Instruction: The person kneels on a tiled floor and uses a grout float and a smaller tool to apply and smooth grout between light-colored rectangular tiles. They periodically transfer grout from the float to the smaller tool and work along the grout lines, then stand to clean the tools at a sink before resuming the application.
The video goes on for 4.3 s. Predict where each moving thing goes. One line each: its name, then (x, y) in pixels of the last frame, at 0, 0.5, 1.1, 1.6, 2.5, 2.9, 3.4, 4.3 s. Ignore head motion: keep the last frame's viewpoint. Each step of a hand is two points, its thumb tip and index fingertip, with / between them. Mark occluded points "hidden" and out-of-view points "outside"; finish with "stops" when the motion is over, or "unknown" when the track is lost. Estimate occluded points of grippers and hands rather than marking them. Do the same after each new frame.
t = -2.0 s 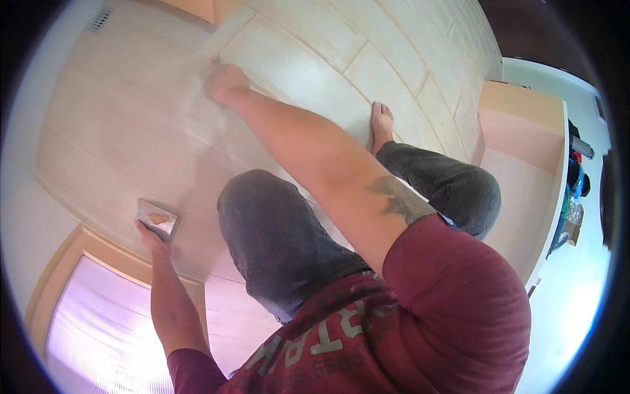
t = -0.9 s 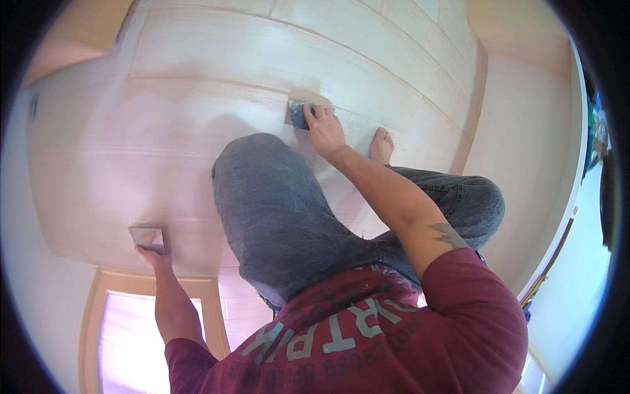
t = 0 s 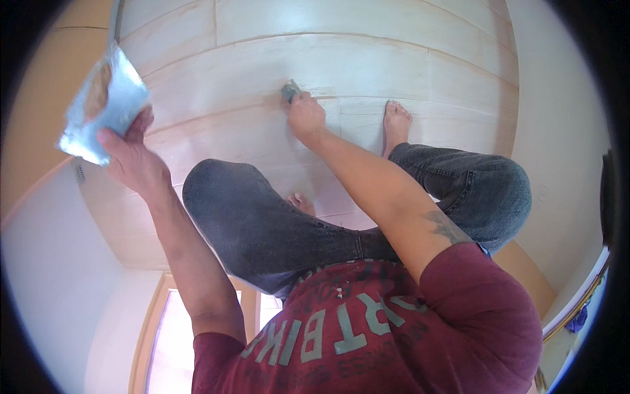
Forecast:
wide shiny metal scraper: (103, 103) (192, 37) hidden hidden hidden hidden hidden (273, 59)
small dark scraper: (290, 91) (268, 123) (349, 102) (348, 90) (369, 119) (365, 90) (292, 118) (393, 106)
left hand: (102, 136)/(110, 114) (147, 24)/(179, 3) outside outside outside outside outside (249, 38)/(261, 32)
right hand: (295, 109)/(297, 102) (284, 131)/(280, 119) (350, 121)/(349, 99) (352, 103)/(355, 99) (379, 129)/(370, 111) (367, 105)/(368, 92) (294, 125)/(295, 122) (398, 121)/(399, 101)

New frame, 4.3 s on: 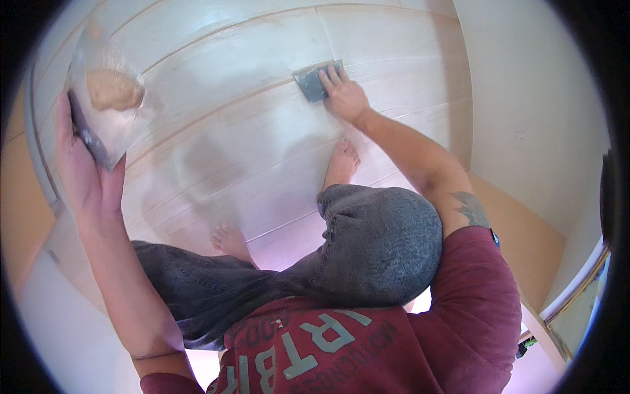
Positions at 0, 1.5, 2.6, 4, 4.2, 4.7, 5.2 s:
wide shiny metal scraper: (106, 97) (164, 65) (166, 59) (189, 90) stops
small dark scraper: (317, 81) (336, 45) (326, 63) (312, 24) (308, 11) (317, 16) (356, 68)
left hand: (66, 97)/(88, 75) (110, 52)/(140, 39) (114, 41)/(145, 35) (170, 78)/(185, 79) (170, 79)/(185, 80) (171, 79)/(184, 83) (167, 82)/(180, 86)
right hand: (328, 96)/(323, 72) (342, 59)/(346, 57) (339, 71)/(335, 64) (317, 40)/(317, 38) (314, 25)/(316, 23) (336, 20)/(326, 14) (369, 80)/(355, 62)

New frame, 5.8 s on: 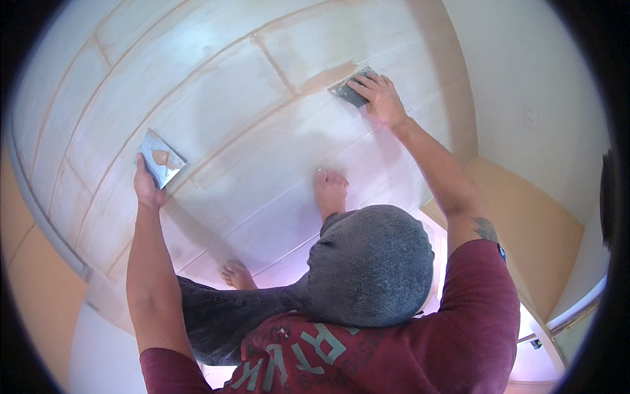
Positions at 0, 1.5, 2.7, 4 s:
wide shiny metal scraper: (161, 159) hidden (152, 170) (137, 258)
small dark scraper: (354, 87) (244, 49) (315, 127) (364, 60)
right hand: (368, 99)/(350, 79) (257, 60)/(260, 55) (325, 142)/(319, 131) (379, 72)/(364, 54)

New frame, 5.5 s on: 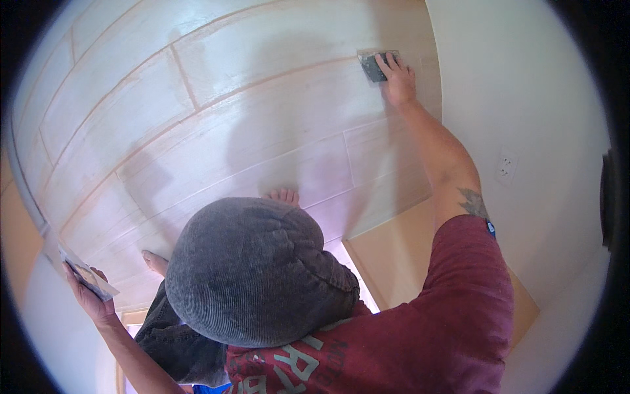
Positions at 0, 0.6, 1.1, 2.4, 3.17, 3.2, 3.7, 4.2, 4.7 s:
wide shiny metal scraper: (89, 276) (55, 317) (64, 227) hidden (557, 96) (554, 95) (493, 113) (509, 46) (469, 6)
small dark scraper: (377, 66) (363, 54) (288, 66) hidden hidden hidden (564, 168) (558, 124) (501, 83)
left hand: (67, 269)/(74, 263) (35, 298)/(35, 278) (43, 212)/(54, 195) unknown
right hand: (388, 81)/(377, 57) (371, 66)/(369, 61) (291, 80)/(295, 74) unknown

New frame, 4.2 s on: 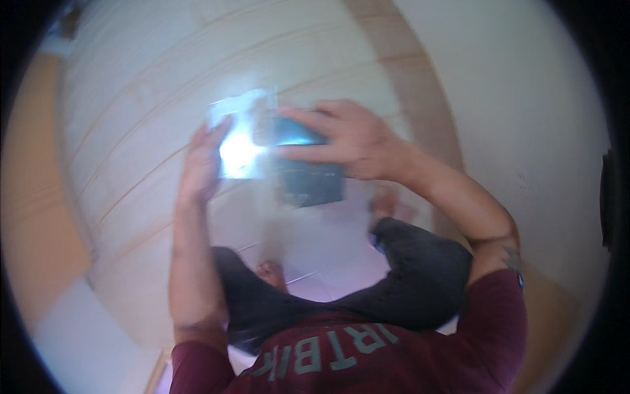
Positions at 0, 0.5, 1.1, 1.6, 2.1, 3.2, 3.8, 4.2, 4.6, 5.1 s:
wide shiny metal scraper: (244, 136) (209, 135) (202, 165) (192, 177) (186, 185) (177, 195) (172, 199) (171, 201) (168, 205) (165, 207)
small dark scraper: (307, 165) (401, 121) (394, 113) (386, 116) (369, 114) (363, 92) (376, 92) (355, 106) (365, 99) (342, 105)
left hand: (226, 118)/(233, 113) (178, 129)/(188, 123) (177, 163)/(186, 155) (171, 176)/(180, 166) (165, 183)/(175, 174) (158, 193)/(166, 183) (153, 198)/(161, 188) (152, 200)/(161, 189) (150, 203)/(158, 193) (148, 204)/(156, 195)
right hand: (321, 155)/(284, 152) (409, 130)/(404, 109) (411, 127)/(399, 105) (404, 124)/(390, 105) (382, 122)/(372, 111) (373, 106)/(373, 98) (379, 106)/(387, 103) (361, 117)/(369, 111) (367, 108)/(374, 105) (346, 118)/(352, 105)

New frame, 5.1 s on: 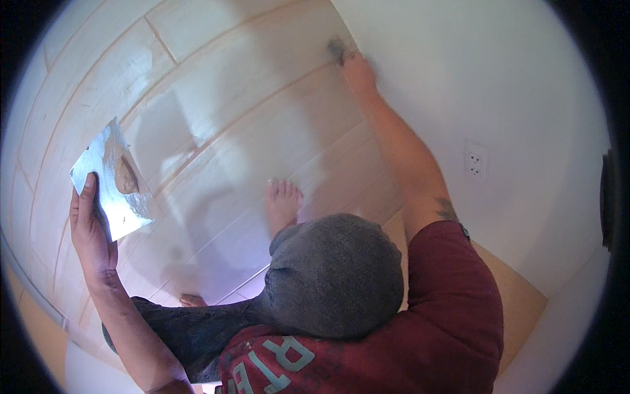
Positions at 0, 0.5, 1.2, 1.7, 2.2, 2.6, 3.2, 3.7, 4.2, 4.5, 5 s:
wide shiny metal scraper: (112, 180) (108, 187) (107, 188) (108, 187) (107, 187) (110, 187) (113, 187) (119, 188) (123, 202) (101, 211) (109, 212)
small dark scraper: (337, 50) (342, 51) (342, 59) (336, 62) (339, 52) (328, 53) (334, 54) (249, 126) (288, 98) (285, 82) (323, 60)
left hand: (87, 179)/(99, 164) (83, 184)/(94, 168) (83, 189)/(93, 170) (82, 187)/(94, 169) (82, 185)/(92, 167) (83, 185)/(94, 168) (86, 185)/(97, 169) (94, 179)/(112, 171) (103, 191)/(118, 182) (83, 203)/(94, 192) (89, 204)/(102, 193)
right hand: (341, 65)/(347, 52) (343, 60)/(346, 57) (347, 74)/(349, 65) (337, 74)/(342, 72) (340, 68)/(343, 66) (334, 64)/(334, 58) (332, 67)/(337, 63) (246, 143)/(249, 140) (306, 107)/(281, 87) (303, 93)/(282, 72) (322, 72)/(328, 66)

